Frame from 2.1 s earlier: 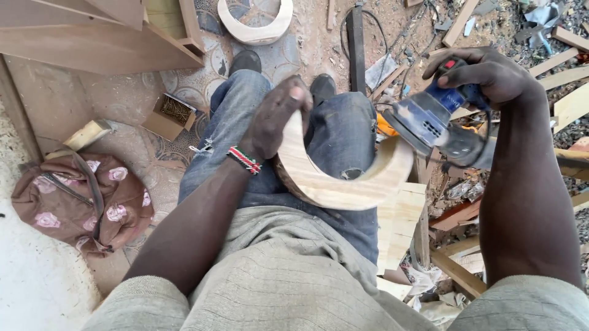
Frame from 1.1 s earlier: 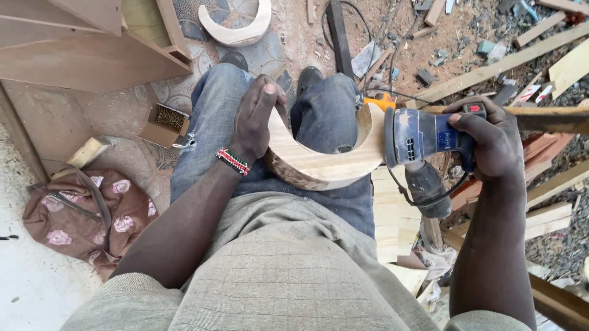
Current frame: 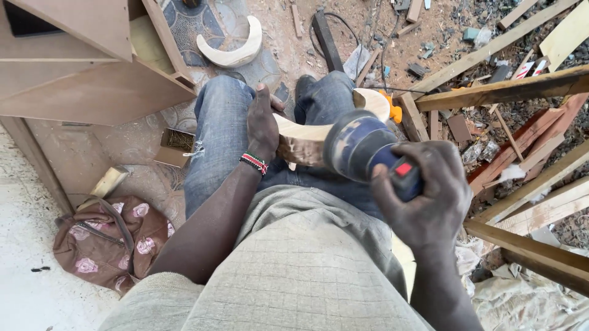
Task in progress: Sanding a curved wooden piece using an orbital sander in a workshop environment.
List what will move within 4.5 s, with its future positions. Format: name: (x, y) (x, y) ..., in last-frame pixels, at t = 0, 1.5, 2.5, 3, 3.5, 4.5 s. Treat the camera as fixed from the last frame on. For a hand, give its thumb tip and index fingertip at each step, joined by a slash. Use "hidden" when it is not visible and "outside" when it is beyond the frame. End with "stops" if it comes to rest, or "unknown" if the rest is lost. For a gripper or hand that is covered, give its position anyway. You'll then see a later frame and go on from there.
blue orbital sander: (373, 154) (393, 132) (380, 124) (373, 119) (365, 100) (355, 113)
crescent-shaped wooden piece: (311, 144) (318, 138) (314, 138) (312, 125) (307, 122) (336, 136)
left hand: (257, 86)/(279, 111) (261, 92)/(284, 121) (264, 92)/(285, 121) (269, 95)/(288, 118) (269, 77)/(300, 109) (363, 123)/(355, 88)
right hand: (382, 167)/(400, 150) (413, 132)/(432, 123) (402, 124)/(419, 112) (390, 94)/(406, 102) (377, 63)/(385, 55) (332, 52)/(359, 56)

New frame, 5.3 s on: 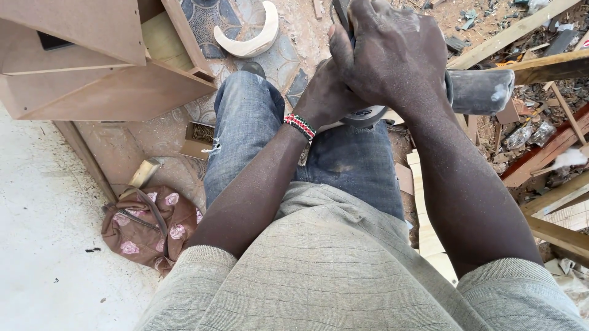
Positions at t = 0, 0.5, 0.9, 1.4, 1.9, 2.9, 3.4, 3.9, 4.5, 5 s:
blue orbital sander: (370, 103) (369, 100) (368, 101) (366, 102) (358, 104) (366, 94) (389, 81) (376, 83) (366, 89) (362, 81)
black smartphone: (53, 40) (53, 40) (53, 40) (53, 40) (53, 40) (53, 40) (53, 40) (53, 40) (91, 61) (107, 69)
left hand: (379, 103)/(370, 69) (379, 100)/(369, 69) (378, 101)/(366, 70) (376, 100)/(364, 70) (371, 101)/(358, 73) (374, 90)/(359, 66) (411, 86)/(397, 42) (337, 82)/(325, 52) (74, 26)/(45, 46) (76, 37)/(35, 49)
right hand: (338, 28)/(362, 9) (341, 25)/(360, 8) (337, 26)/(358, 9) (334, 29)/(354, 8) (323, 33)/(341, 23) (330, 21)/(342, 13) (379, 13)/(392, 6) (371, 36)/(390, 18) (371, 58)/(386, 51) (367, 44)/(382, 43)

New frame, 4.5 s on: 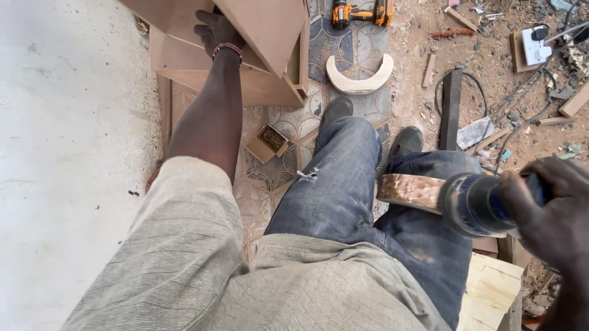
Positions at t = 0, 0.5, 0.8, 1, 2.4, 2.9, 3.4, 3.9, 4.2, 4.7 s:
blue orbital sander: (484, 202) (485, 194) (477, 189) (491, 196) (468, 214) (491, 210) (505, 204) (484, 198) (464, 199) (455, 189)
black smartphone: (252, 55) (246, 59) (240, 61) (244, 38) stops
left hand: (239, 11)/(208, 15) (230, 16)/(196, 12) (228, 15)/(192, 11) (209, 19)/(191, 35) (487, 224)/(486, 184) (509, 234)/(514, 187) (520, 228)/(527, 183) (503, 217)/(501, 174) (483, 213)/(483, 168) (469, 193)/(467, 155)
right hand: (507, 180)/(525, 181) (513, 167)/(526, 173) (508, 160)/(516, 162) (525, 165)/(533, 170) (475, 154)/(494, 158) (507, 156)/(525, 160) (529, 145)/(545, 149) (497, 137)/(512, 145) (473, 140)/(488, 142) (454, 125)/(465, 121)

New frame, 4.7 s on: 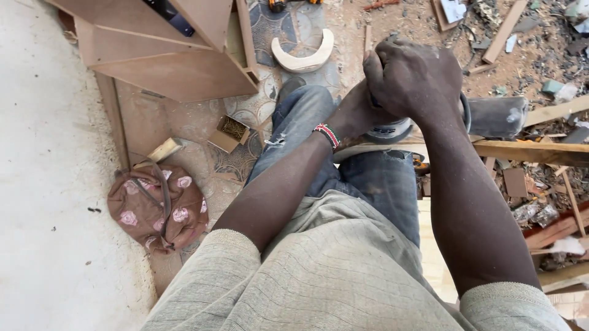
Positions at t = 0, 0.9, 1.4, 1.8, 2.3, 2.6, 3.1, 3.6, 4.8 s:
blue orbital sander: (390, 120) (438, 122) (417, 119) (402, 126) (402, 139) (414, 136) (450, 120) (414, 115) (437, 123)
left hand: (403, 121)/(397, 90) (458, 131)/(453, 89) (434, 120)/(429, 96) (409, 123)/(401, 104) (414, 142)/(409, 114) (426, 136)/(421, 101) (470, 133)/(465, 94) (431, 126)/(424, 82) (454, 134)/(452, 92)
right hand: (373, 56)/(384, 54) (454, 59)/(454, 68) (420, 49)/(420, 55) (380, 59)/(390, 60) (374, 76)/(386, 75) (407, 69)/(414, 64) (463, 58)/(465, 90) (409, 52)/(428, 56) (454, 62)/(458, 64)

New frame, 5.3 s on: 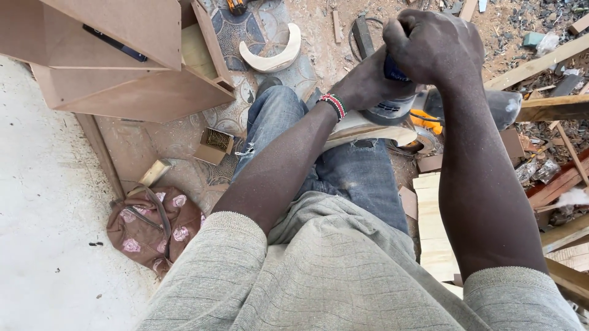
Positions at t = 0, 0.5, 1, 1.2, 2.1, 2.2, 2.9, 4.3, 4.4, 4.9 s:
blue orbital sander: (394, 90) (383, 92) (418, 95) (417, 96) (431, 87) (416, 86) (388, 88) (331, 98) (325, 97) (335, 97)
crescent-shaped wooden piece: (364, 131) (364, 131) (362, 118) (366, 117) (362, 105) (354, 107) (341, 128) stops
left hand: (416, 94)/(409, 53) (402, 102)/(394, 66) (341, 83)/(336, 100) (346, 86)/(348, 89) (341, 131)/(331, 101) (336, 130)/(326, 103) (355, 107)/(345, 70) (349, 83)/(330, 66) (345, 85)/(326, 68) (346, 81)/(331, 64)
right hand: (398, 24)/(403, 21) (368, 54)/(392, 27) (431, 59)/(441, 52) (430, 58)/(440, 53) (431, 55)/(443, 50) (412, 54)/(429, 44) (380, 54)/(399, 50) (276, 55)/(309, 51) (269, 59)/(297, 51) (272, 55)/(309, 59)

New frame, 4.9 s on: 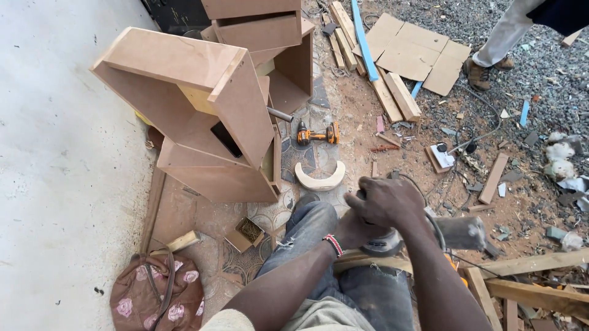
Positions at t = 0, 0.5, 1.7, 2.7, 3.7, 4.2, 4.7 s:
blue orbital sander: (382, 235) (422, 242) (380, 233) (433, 242) (399, 235) (395, 248) (436, 243)
left hand: (393, 226)/(381, 208) (440, 248)/(428, 226) (395, 227)/(379, 209) (453, 252)/(432, 226) (416, 236)/(398, 218) (413, 245)/(399, 227) (456, 257)/(435, 229)
right hand: (347, 193)/(370, 202) (419, 198)/(429, 198) (353, 197)/(376, 202) (428, 205)/(441, 217) (389, 199)/(401, 207) (374, 208)/(389, 215) (433, 215)/(443, 222)

